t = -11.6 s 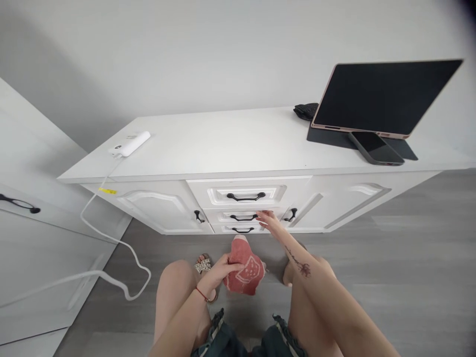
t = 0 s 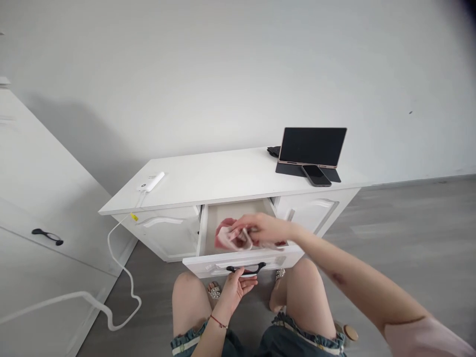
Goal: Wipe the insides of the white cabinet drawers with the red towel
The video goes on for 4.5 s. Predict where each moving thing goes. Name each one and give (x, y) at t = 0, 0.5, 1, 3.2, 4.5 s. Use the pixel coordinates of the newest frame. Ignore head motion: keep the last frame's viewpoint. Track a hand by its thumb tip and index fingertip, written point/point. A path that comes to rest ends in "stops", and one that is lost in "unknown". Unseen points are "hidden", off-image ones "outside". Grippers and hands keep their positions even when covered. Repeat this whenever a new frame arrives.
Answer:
red patterned towel: (232, 235) (212, 260) (251, 253) (222, 276) (226, 268)
left hand: (244, 266)/(248, 274) (231, 252)/(231, 243) (243, 268)/(248, 269) unknown
right hand: (250, 237)/(230, 236) (212, 270)/(202, 267) (251, 268)/(240, 263) (219, 285)/(213, 282) (223, 280)/(213, 277)

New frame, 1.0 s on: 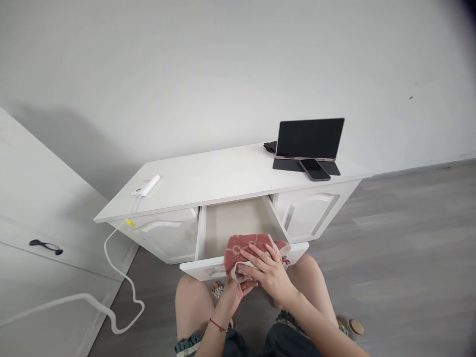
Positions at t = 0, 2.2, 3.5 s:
red patterned towel: (249, 255) (222, 279) (225, 271)
right hand: (250, 270)/(238, 267) (219, 288)/(213, 285) (222, 284)/(212, 281)

